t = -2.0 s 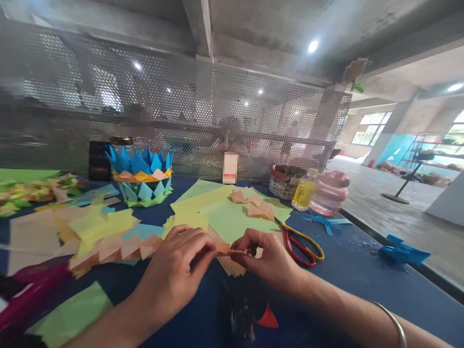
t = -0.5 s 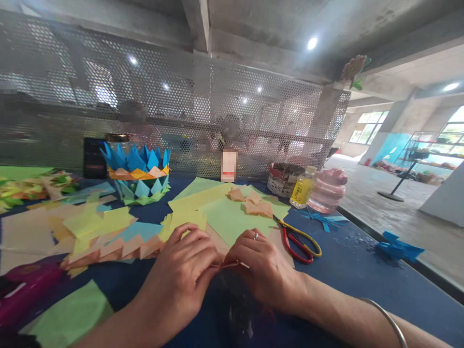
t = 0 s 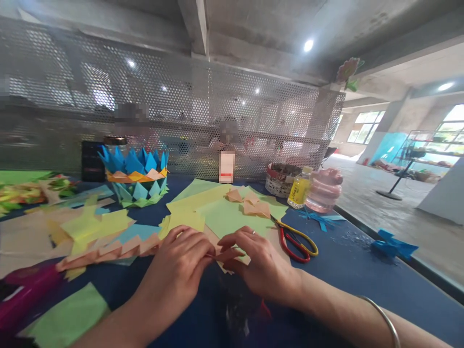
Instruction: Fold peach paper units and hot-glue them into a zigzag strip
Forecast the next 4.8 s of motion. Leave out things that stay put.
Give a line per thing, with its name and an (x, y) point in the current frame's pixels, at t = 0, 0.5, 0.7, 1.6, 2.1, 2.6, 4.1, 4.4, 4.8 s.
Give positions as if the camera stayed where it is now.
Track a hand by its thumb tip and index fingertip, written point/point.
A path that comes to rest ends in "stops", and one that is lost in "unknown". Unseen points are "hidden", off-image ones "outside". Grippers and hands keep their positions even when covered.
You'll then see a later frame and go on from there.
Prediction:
peach paper zigzag strip: (133, 247) (136, 247) (136, 247) (135, 239) (134, 238) (134, 242) stops
blue hot glue gun: (245, 317) (245, 317) (245, 317) (245, 317) (245, 317) (245, 317) (245, 317) (245, 317) (260, 327)
left hand: (210, 248)/(213, 260) (215, 256)/(225, 250) (216, 254)/(218, 259) (211, 246)/(227, 251) (212, 246)/(228, 252) (216, 252)/(227, 263) (216, 247)/(223, 256) stops
right hand: (225, 262)/(219, 250) (228, 259)/(224, 244) (226, 263)/(223, 245) (233, 256)/(228, 254) (232, 250)/(228, 244) (230, 257)/(226, 259) unknown

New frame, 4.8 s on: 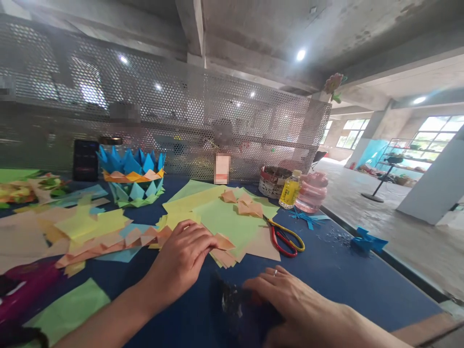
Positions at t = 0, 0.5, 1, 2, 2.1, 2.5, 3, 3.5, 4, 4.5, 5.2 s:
peach paper zigzag strip: (135, 238) (136, 234) (141, 229) (138, 223) (139, 223) (138, 221) (137, 218) (136, 218) (138, 224) (136, 225) (135, 227)
blue hot glue gun: (251, 309) (258, 230) (251, 235) (250, 240) (250, 240) (252, 239) (253, 236) (260, 230) (290, 228) (289, 238) (295, 243)
folded peach paper unit: (224, 243) (221, 234) (219, 232) (217, 232) (217, 232) (217, 230) (215, 227) (214, 223) (218, 228) (218, 229) (219, 232)
left hand: (212, 240)/(219, 248) (207, 232)/(216, 237) (206, 231)/(215, 235) (208, 231)/(218, 233) (208, 232)/(219, 232) (205, 231)/(216, 232) (202, 227)/(213, 230) (199, 224)/(209, 227) (205, 229)/(213, 232) (202, 229)/(214, 234) (206, 232)/(215, 237)
right hand: outside/(245, 301) (260, 246)/(255, 242) (250, 252)/(250, 251) (249, 257)/(253, 259) (250, 257)/(254, 260) (250, 256)/(254, 258) (251, 252)/(259, 256) (260, 240)/(265, 245) (294, 236)/(300, 232) (293, 249)/(300, 247) (251, 215)/(251, 209)

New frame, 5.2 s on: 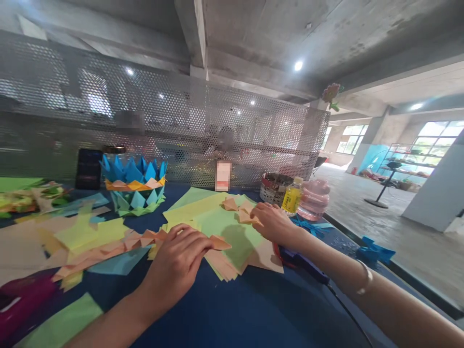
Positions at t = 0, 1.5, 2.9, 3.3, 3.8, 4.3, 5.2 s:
peach paper zigzag strip: (134, 240) (139, 242) (143, 250) (142, 251) (141, 249) (141, 250) (143, 253)
folded peach paper unit: (246, 217) (247, 233) (235, 257) (232, 260) (230, 262) (230, 264) (230, 271)
left hand: (207, 244)/(216, 248) (209, 246)/(216, 251) (221, 257)/(218, 265) (219, 257)/(217, 265) (216, 256)/(216, 266) (220, 258)/(221, 267) (225, 271)/(230, 275)
right hand: (252, 224)/(252, 218) (246, 236)/(252, 243) (238, 256)/(245, 268) (238, 259)/(245, 268) (238, 263)/(243, 273) (234, 273)/(238, 265) (236, 277)/(234, 289)

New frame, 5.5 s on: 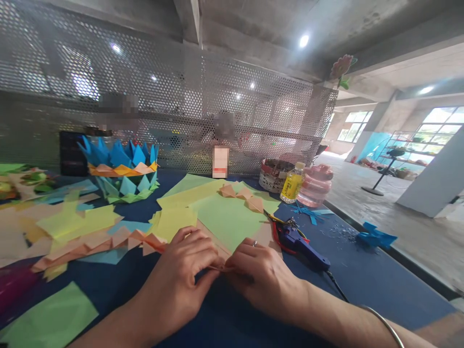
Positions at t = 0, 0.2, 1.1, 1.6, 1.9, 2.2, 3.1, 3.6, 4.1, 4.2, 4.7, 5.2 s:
peach paper zigzag strip: (132, 239) (132, 238) (131, 234) (132, 229) (133, 230) (132, 233) (129, 229) (126, 226) (140, 229) (141, 232) (147, 237) (148, 251)
blue hot glue gun: (299, 243) (299, 243) (299, 243) (299, 243) (299, 243) (299, 243) (298, 241) (300, 216) (279, 213) (279, 213) (269, 204) (160, 213)
folded peach paper unit: (225, 269) (225, 269) (230, 261) (227, 251) (226, 252) (228, 252) (231, 251) (224, 244) (231, 261) (234, 265) (242, 271) (247, 307)
left hand: (219, 259)/(220, 274) (215, 262)/(216, 277) (214, 253)/(217, 272) (210, 245)/(219, 259) (216, 251)/(234, 256) (219, 257)/(230, 262) (218, 250)/(223, 258) (215, 244)/(219, 252) (218, 255)/(222, 266) (217, 261)/(225, 272) (223, 265)/(233, 275) (239, 293)/(235, 307)
right hand: (229, 269)/(228, 275) (228, 272)/(227, 277) (226, 269)/(228, 257) (231, 256)/(229, 250) (235, 254)/(232, 259) (237, 256)/(234, 263) (305, 253)/(298, 236) (292, 232)/(287, 224) (269, 231)/(265, 229) (270, 231)/(265, 229) (255, 218)/(259, 225) (153, 249)/(173, 234)

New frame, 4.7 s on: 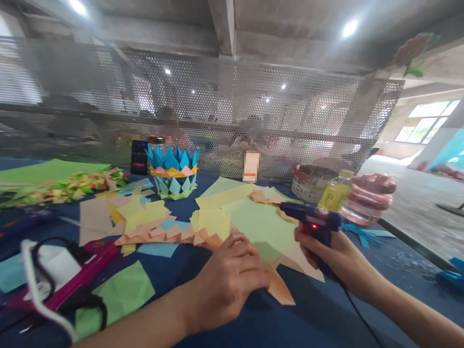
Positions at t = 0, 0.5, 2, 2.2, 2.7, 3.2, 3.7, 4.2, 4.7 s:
peach paper zigzag strip: (192, 236) (192, 248) (183, 223) stops
blue hot glue gun: (313, 219) (207, 217) (303, 264) (303, 266) (302, 266) (303, 266) (303, 268) (305, 268) (310, 267)
folded peach paper unit: (280, 289) (286, 332) (255, 251) (256, 253) (256, 252) (256, 251) (256, 252) (255, 250) (255, 248)
left hand: (259, 278)/(270, 291) (277, 313)/(272, 328) (242, 248)/(252, 258) (240, 250)/(255, 257) (240, 250)/(257, 256) (238, 250)/(255, 256) (240, 249)/(260, 255) (237, 247)/(254, 253) (238, 246)/(252, 252)
right hand: (294, 232)/(297, 240) (195, 247)/(211, 236) (302, 279)/(297, 283) (300, 279)/(297, 285) (296, 277)/(294, 281) (296, 274)/(296, 281) (296, 279)/(304, 291) (302, 281)/(311, 292) (304, 278)/(312, 290)

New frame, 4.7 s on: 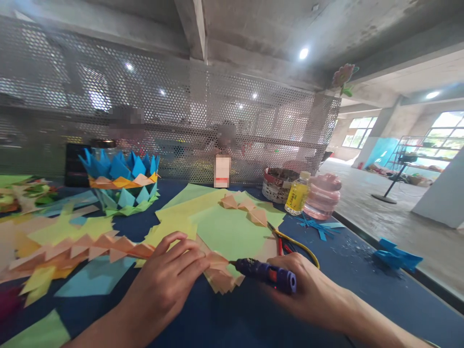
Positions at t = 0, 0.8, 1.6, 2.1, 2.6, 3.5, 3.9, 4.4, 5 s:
peach paper zigzag strip: (117, 248) (119, 246) (112, 248) (108, 250) (112, 252) (117, 259) (117, 259) (117, 260) (115, 262)
blue hot glue gun: (268, 274) (301, 249) (308, 266) stops
folded peach paper unit: (217, 261) (218, 262) (220, 265) (218, 265) (216, 271) hidden hidden hidden hidden
folded peach paper unit: (257, 217) (257, 217) (260, 217) (257, 217) (233, 275) (228, 286) (225, 288) stops
left hand: (196, 262)/(214, 266) (202, 261)/(215, 267) (204, 264)/(216, 275) (206, 263)/(215, 274) (212, 272)/(207, 285) (217, 277)/(210, 291) (215, 275)/(213, 289) (214, 278)/(213, 294) (212, 275)/(208, 297)
right hand: (268, 283)/(276, 293) (307, 259)/(312, 253) (263, 212)/(265, 206) (249, 215)/(254, 214) (239, 269)/(245, 278) (239, 281)/(235, 287) (237, 286)/(233, 292) (239, 286)/(234, 293) (235, 288)/(235, 294)

